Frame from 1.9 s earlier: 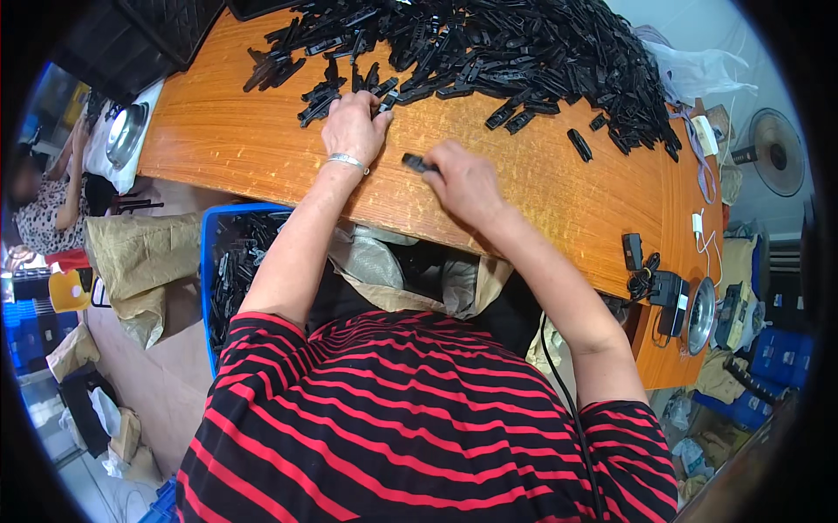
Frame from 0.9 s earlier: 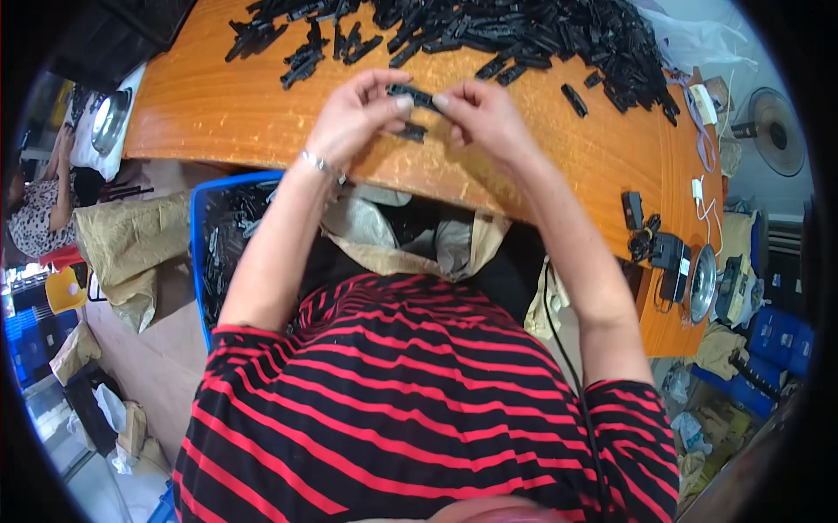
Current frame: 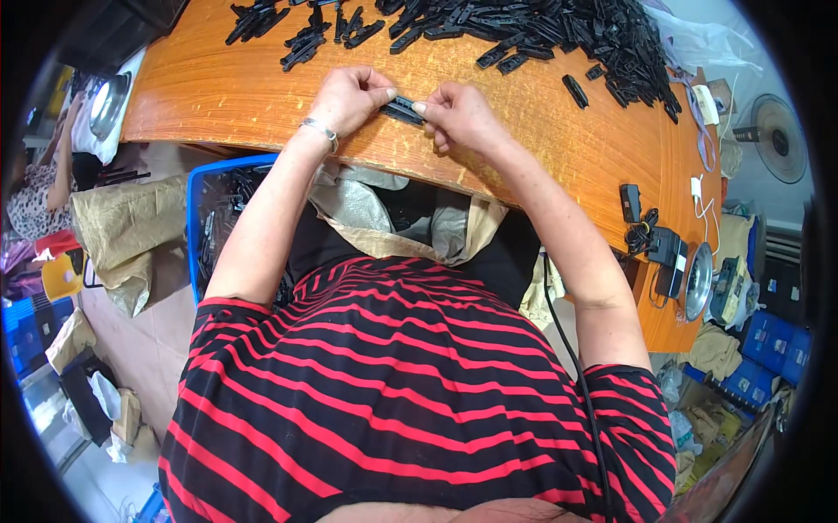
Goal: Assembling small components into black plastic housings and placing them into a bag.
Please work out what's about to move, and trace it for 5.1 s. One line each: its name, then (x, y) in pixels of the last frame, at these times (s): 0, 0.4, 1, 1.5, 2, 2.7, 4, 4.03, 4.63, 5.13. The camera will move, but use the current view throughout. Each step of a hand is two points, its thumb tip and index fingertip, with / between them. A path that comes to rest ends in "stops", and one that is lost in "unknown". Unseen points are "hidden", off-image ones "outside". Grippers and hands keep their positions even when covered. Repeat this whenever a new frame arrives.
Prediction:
black plastic housing: (402, 115) (402, 114) (397, 155) hidden hidden hidden hidden hidden hidden hidden
black plastic insert: (405, 105) (404, 108) (396, 154) hidden hidden hidden hidden hidden hidden hidden
black plastic housing: (494, 55) (494, 55) (494, 55) (494, 55) (473, 64) (428, 105) (398, 109) (398, 110) (402, 112) hidden
black plastic insert: (364, 34) (364, 34) (364, 34) (364, 34) (364, 34) (364, 34) (401, 101) (401, 103) (404, 109) hidden
black plastic housing: (407, 38) (407, 38) (407, 38) (405, 37) (424, 74) (398, 60) (388, 62) stops
left hand: (392, 90)/(386, 91) (392, 97)/(384, 99) (391, 128)/(385, 129) (394, 46)/(380, 41) (404, 87)/(401, 77) (380, 63)/(379, 51) (389, 89)/(379, 96) (389, 91)/(379, 97) (391, 98)/(375, 98) (326, 57)/(316, 48)
right hand: (414, 106)/(426, 114) (413, 107)/(428, 113) (416, 156)/(431, 150) (451, 113)/(459, 109) (477, 72)/(481, 61) (433, 114)/(438, 99) (413, 100)/(419, 107) (413, 101)/(420, 108) (412, 109)/(426, 108) (405, 208)/(414, 194)

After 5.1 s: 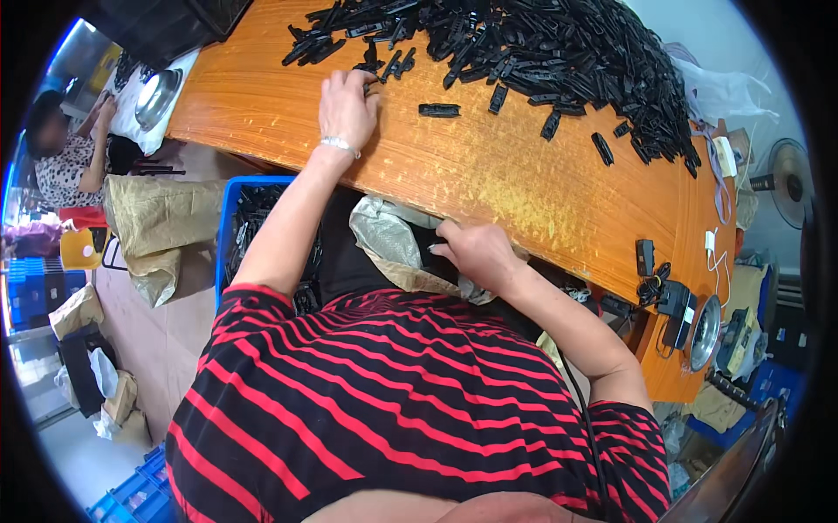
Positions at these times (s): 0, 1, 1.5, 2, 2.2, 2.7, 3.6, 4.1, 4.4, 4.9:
black plastic housing: (440, 110) (440, 110) (440, 110) (438, 130) (441, 130) (431, 240) hidden hidden hidden hidden
black plastic insert: (365, 86) (426, 94) (440, 121) (437, 126) (440, 130) (431, 239) hidden hidden hidden hidden
black plastic housing: (498, 98) (498, 98) (498, 98) (498, 98) (498, 98) (498, 98) (464, 124) (428, 146) stops
black plastic insert: hidden hidden (394, 64) (394, 64) (394, 64) (394, 64) (400, 95) (432, 110) (431, 114) (430, 137)
left hand: (379, 94)/(371, 84) (443, 100)/(427, 105) (438, 107)/(429, 105) (431, 115)/(422, 114) (431, 117)/(421, 116) (402, 97)/(392, 89) (396, 106)/(384, 92) (433, 125)/(423, 94) (429, 116)/(428, 99) (422, 120)/(415, 118)
right hand: (438, 248)/(448, 236) (430, 121)/(446, 98) (449, 121)/(452, 125) (444, 126)/(456, 131) (442, 129)/(455, 133) (443, 241)/(453, 229) (474, 131)/(481, 120) (438, 111)/(451, 95) (445, 119)/(451, 121) (438, 139)/(450, 146)

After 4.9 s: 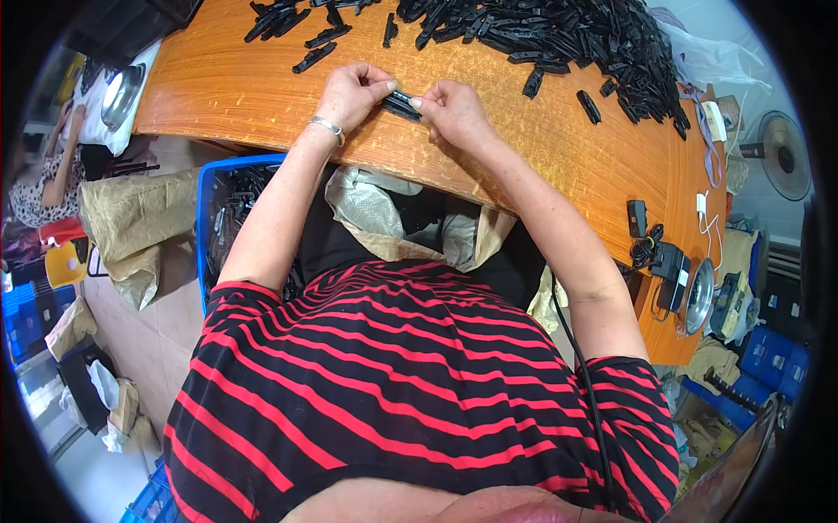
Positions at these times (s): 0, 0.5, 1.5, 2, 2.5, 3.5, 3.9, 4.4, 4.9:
black plastic housing: (533, 82) (533, 82) (533, 82) (533, 82) (453, 91) (423, 115) stops
black plastic insert: hidden hidden hidden (422, 35) (416, 64) (423, 76) (425, 98) (418, 106) (419, 113)
left hand: (394, 83)/(387, 82) (390, 91)/(380, 93) (377, 84)/(370, 82) (426, 45)/(416, 19) (410, 66)/(410, 48) (421, 83)/(438, 46) (411, 90)/(409, 77) (408, 94)/(402, 94) (408, 100)/(398, 101)
right hand: (412, 102)/(426, 108) (407, 106)/(424, 114) (415, 221)/(425, 215) (532, 96)/(542, 90) (464, 98)/(465, 92) (439, 68)/(436, 80) (443, 94)/(443, 98) (430, 106)/(436, 111) (428, 109)/(441, 113)

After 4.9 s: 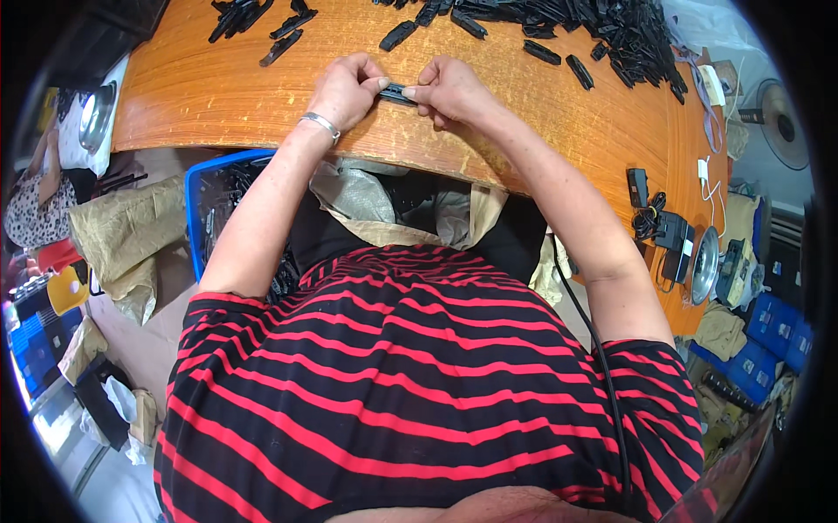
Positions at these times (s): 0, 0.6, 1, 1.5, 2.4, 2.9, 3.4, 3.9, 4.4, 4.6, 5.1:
black plastic housing: (398, 98) (396, 201) hidden hidden hidden hidden hidden hidden hidden hidden hidden
black plastic insert: (398, 92) (396, 197) hidden hidden hidden hidden hidden hidden hidden hidden hidden
black plastic housing: (398, 35) (398, 35) (398, 35) (388, 56) (382, 93) (382, 93) (384, 95) (388, 152) hidden hidden hidden
black plastic insert: (280, 47) (285, 46) (295, 44) (295, 44) (370, 73) (382, 84) (383, 88) (387, 148) hidden hidden hidden
left hand: (385, 79)/(375, 81) (295, 60)/(284, 50) (290, 50)/(281, 42) (292, 49)/(283, 41) (363, 54)/(365, 58) (369, 66)/(363, 69) (370, 76)/(359, 77) (371, 101)/(364, 102) (308, 22)/outside (323, 10)/outside (354, 56)/(351, 30)
right hand: (406, 86)/(421, 89) (413, 197)/(416, 181) (408, 62)/(408, 55) (397, 59)/(405, 52) (391, 69)/(397, 55) (394, 82)/(403, 86) (395, 85)/(408, 86) (408, 150)/(421, 142) (404, 158)/(409, 150) (417, 93)/(423, 90) (421, 23)/(434, 12)

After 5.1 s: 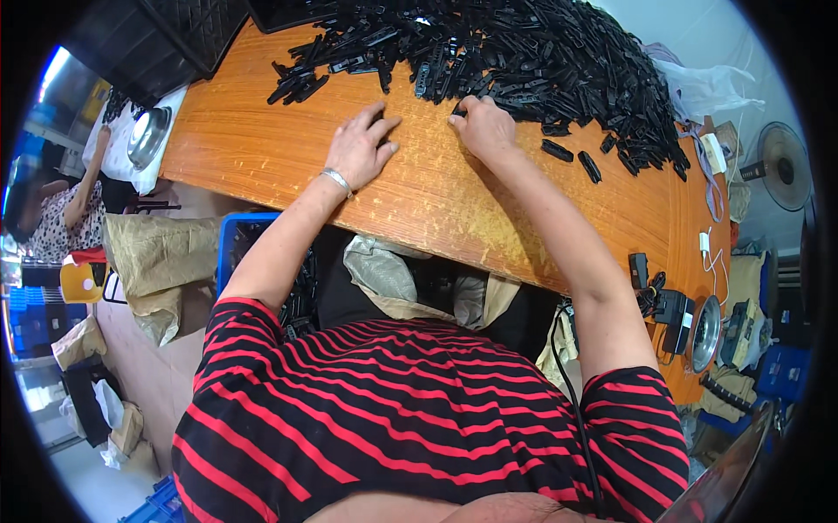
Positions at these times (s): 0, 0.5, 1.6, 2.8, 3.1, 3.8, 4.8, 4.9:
black plastic housing: (462, 107) (440, 177) (427, 184) (429, 187) (432, 194) hidden hidden hidden
black plastic insert: hidden (372, 153) (418, 160) (429, 180) (432, 188) hidden hidden hidden
black plastic insert: hidden (393, 136) (372, 124) (372, 124) (372, 124) (375, 124) hidden hidden
bunch of black plastic parts: hidden hidden hidden hidden hidden hidden (460, 94) (447, 116)
left hand: (394, 143)/(394, 117) (383, 158)/(376, 136) (412, 146)/(413, 145) (418, 171)/(405, 172) (422, 180)/(410, 181) (371, 132)/(364, 122) (459, 99)/(461, 79) (443, 122)/(450, 100)
right hand: (455, 117)/(466, 106) (459, 170)/(450, 167) (438, 160)/(440, 156) (436, 179)/(452, 183) (444, 188)/(453, 193) (426, 241)/(432, 235) (448, 183)/(451, 173) (447, 181)/(452, 171)

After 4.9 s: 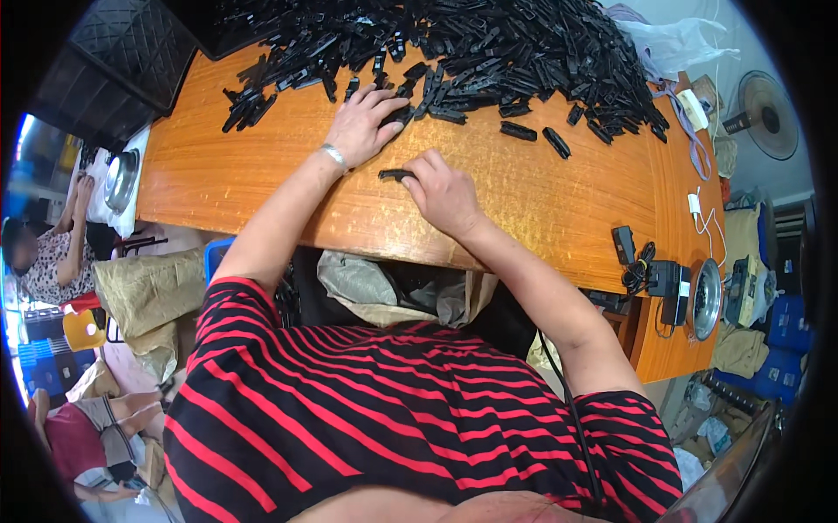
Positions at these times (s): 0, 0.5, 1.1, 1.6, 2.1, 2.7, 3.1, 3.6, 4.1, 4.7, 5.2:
black plastic piece: (397, 174) (398, 170) (398, 170) (400, 169) (400, 171) (400, 171) (396, 170) (396, 171) (403, 169) (424, 165) (417, 168)
black plastic housing: hidden hidden hidden hidden hidden hidden hidden hidden (372, 146) (383, 174) (386, 183)
bunch of black plastic parts: (395, 115) (351, 125) (343, 133) (326, 128) (326, 128) (316, 110) (329, 110) stops
bunch of black plastic parts: hidden hidden hidden hidden hidden hidden hidden (422, 119) (380, 125) stops
left hand: (396, 121)/(401, 97) (348, 140)/(345, 117) (347, 117)/(347, 99) (346, 166)/(341, 155) (324, 147)/(317, 133) (365, 119)/(360, 94) (412, 93)/(407, 63) (413, 131)/(424, 102) (371, 150)/(366, 139) (387, 182)/(370, 169) (389, 194)/(376, 175)
right hand: (407, 181)/(410, 171) (409, 176)/(411, 166) (409, 175)/(412, 166) (409, 174)/(412, 164) (410, 175)/(412, 167) (413, 176)/(415, 166) (407, 177)/(411, 167) (404, 177)/(408, 168) (412, 175)/(414, 164) (418, 178)/(432, 162) (413, 182)/(425, 169)

